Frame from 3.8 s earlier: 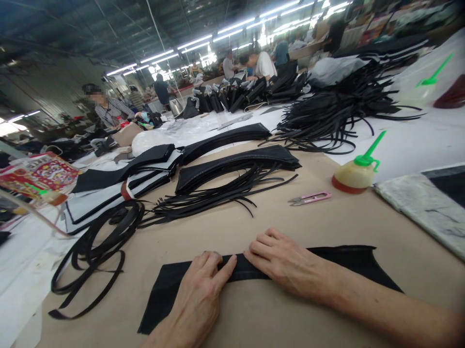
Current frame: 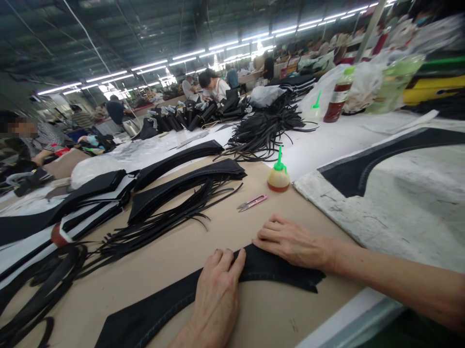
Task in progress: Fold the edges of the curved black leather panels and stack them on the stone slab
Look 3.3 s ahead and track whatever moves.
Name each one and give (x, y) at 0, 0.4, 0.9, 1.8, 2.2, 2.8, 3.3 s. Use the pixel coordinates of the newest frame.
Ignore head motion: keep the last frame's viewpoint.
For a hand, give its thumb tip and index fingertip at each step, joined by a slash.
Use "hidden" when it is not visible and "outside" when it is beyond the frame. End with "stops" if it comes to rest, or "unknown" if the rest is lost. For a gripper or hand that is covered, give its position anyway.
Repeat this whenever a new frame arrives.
left hand: (229, 271)/(244, 250) (243, 261)/(256, 240) (246, 259)/(261, 241) (250, 257)/(268, 236) (252, 255)/(267, 236) (261, 254)/(270, 240) (264, 257)/(272, 239)
right hand: (265, 246)/(255, 247) (268, 245)/(257, 246) (282, 236)/(270, 239) (288, 232)/(276, 237) (291, 236)/(273, 234) (300, 242)/(276, 237) (301, 239)/(278, 237)

